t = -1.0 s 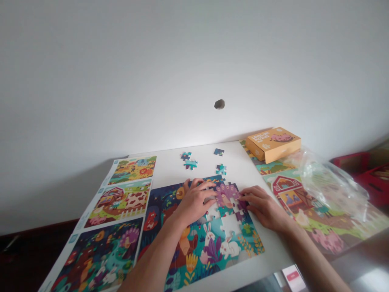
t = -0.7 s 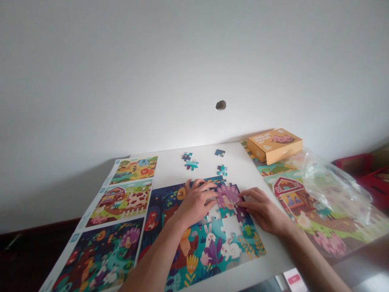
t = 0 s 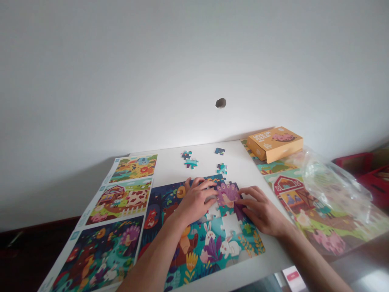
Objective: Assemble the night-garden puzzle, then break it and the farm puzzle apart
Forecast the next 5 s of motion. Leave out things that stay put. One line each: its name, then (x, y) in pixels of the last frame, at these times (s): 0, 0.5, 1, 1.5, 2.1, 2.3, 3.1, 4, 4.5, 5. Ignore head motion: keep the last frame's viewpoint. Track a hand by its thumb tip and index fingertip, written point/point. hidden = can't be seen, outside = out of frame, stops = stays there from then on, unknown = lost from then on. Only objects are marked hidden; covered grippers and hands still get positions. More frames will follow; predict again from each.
teal and navy puzzle piece: (222, 169) (222, 169) (221, 166) (225, 168) (226, 169) (218, 172) (204, 181) stops
dark blue corner puzzle piece: (220, 151) (220, 151) (220, 151) (220, 151) (220, 151) (220, 151) (228, 159) (232, 172) (231, 170) (234, 171)
left hand: (215, 199)/(220, 197) (215, 198)/(219, 197) (194, 184)/(200, 178) (193, 185)/(199, 179) (194, 184)/(199, 178) (202, 184)/(204, 175) stops
right hand: (247, 210)/(236, 204) (242, 206)/(234, 205) (221, 170)/(221, 162) (227, 165)/(226, 162) (233, 166)/(232, 170) (225, 169)/(224, 174) (230, 165)/(227, 166) (235, 177)/(228, 169) (232, 174)/(227, 166) (235, 176)/(232, 167)

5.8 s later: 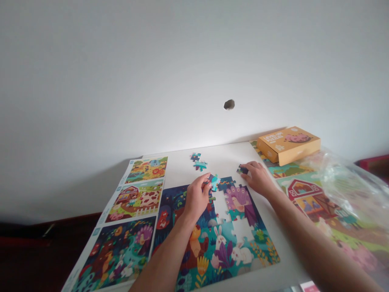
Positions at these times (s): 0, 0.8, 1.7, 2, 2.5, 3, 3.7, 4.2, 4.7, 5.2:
teal and navy puzzle piece: (214, 182) (213, 180) (214, 181) (214, 182) (215, 181) (215, 181) (223, 184) (223, 186) (220, 183) (223, 188)
dark blue corner puzzle piece: (243, 170) (241, 170) (239, 179) (239, 179) (239, 178) (240, 179) hidden hidden hidden hidden
left hand: (209, 184)/(211, 174) (207, 183)/(211, 175) (207, 183)/(212, 176) (207, 183)/(212, 176) (207, 183)/(213, 176) (209, 183)/(213, 176) (219, 188)/(221, 180) (216, 184)/(220, 180) (214, 182)/(216, 178) (219, 188)/(222, 184)
right hand: (243, 174)/(241, 166) (243, 174)/(238, 169) (242, 183)/(235, 181) (242, 185)/(234, 177) (237, 181)/(235, 175) (238, 180)/(235, 179) (231, 187)/(227, 182) (229, 191)/(229, 189) (229, 191)/(226, 183) (229, 191)/(224, 182)

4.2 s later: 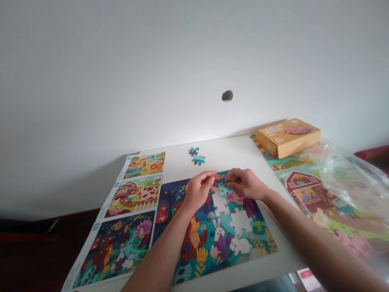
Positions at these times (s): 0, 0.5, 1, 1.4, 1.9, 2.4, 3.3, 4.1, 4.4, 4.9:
teal and navy puzzle piece: (221, 179) (219, 177) (221, 182) (223, 188) (234, 208) (236, 212) (234, 202) (234, 205) (230, 198) (231, 170)
left hand: (214, 178)/(218, 174) (212, 176)/(214, 172) (217, 182)/(220, 178) (218, 185)/(220, 181) (218, 183)/(221, 184) (218, 183)/(221, 184) (225, 192)/(228, 191) (229, 200)/(230, 199) (224, 192)/(224, 192) (201, 170)/(203, 168)
right hand: (228, 185)/(227, 183) (228, 184)/(224, 177) (227, 185)/(222, 175) (227, 186)/(222, 182) (239, 209)/(231, 205) (240, 214)/(233, 209) (235, 196)/(229, 192) (235, 203)/(230, 193) (233, 195)/(233, 195) (236, 170)/(237, 174)

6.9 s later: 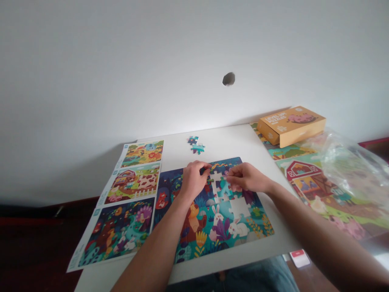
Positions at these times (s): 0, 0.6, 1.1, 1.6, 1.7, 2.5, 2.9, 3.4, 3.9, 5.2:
turquoise puzzle piece: (198, 148) (198, 148) (198, 148) (198, 148) (198, 148) (209, 154) (234, 185) (237, 194) (235, 193) (230, 190)
left hand: (208, 169)/(212, 168) (219, 180)/(221, 182) (222, 192)/(220, 192) (222, 189)/(224, 191) (223, 188)/(226, 191) (220, 188)/(228, 189) (221, 189)/(225, 192) (221, 189)/(224, 192) (212, 175)/(222, 174) (207, 171)/(215, 169)
right hand: (227, 180)/(232, 187) (224, 189)/(226, 186) (227, 191)/(226, 189) (224, 167)/(222, 165) (212, 161)/(211, 152) (214, 160)/(210, 150) (241, 193)/(229, 178) (246, 205)/(237, 192) (244, 201)/(236, 191) (241, 195)/(232, 186)

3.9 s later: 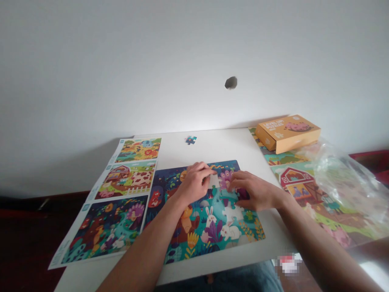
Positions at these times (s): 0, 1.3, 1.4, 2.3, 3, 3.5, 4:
turquoise puzzle piece: (230, 196) (226, 193) (230, 200) (230, 205) (235, 203) (241, 210) (236, 208)
left hand: (208, 177)/(217, 176) (203, 172)/(211, 171) (204, 172)/(212, 171) (225, 209)/(227, 195) (225, 209)/(230, 191) (222, 207)/(230, 192) (222, 205)/(230, 193)
right hand: (238, 204)/(231, 194) (235, 199)/(227, 189) (239, 205)/(230, 197) (242, 215)/(229, 202) (242, 215)/(235, 201) (245, 207)/(243, 199) (239, 215)/(241, 201)

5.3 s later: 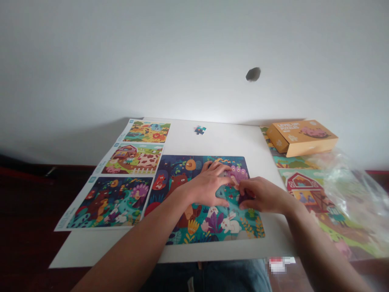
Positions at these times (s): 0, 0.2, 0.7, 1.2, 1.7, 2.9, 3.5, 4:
teal and purple puzzle piece: (200, 130) (200, 130) (200, 130) (200, 130) (198, 131) (221, 166) (216, 170) (216, 170)
left hand: (230, 208)/(236, 186) (230, 208)/(236, 186) (230, 211)/(237, 186) (231, 205)/(236, 182) (200, 163)/(211, 157) (213, 164)/(217, 164) stops
right hand: (242, 207)/(243, 197) (241, 205)/(241, 196) (239, 202)/(244, 197) (234, 173)/(234, 170) (195, 137)/(199, 126) (225, 165)/(222, 164) (220, 166)/(217, 163) (219, 167)/(217, 164)

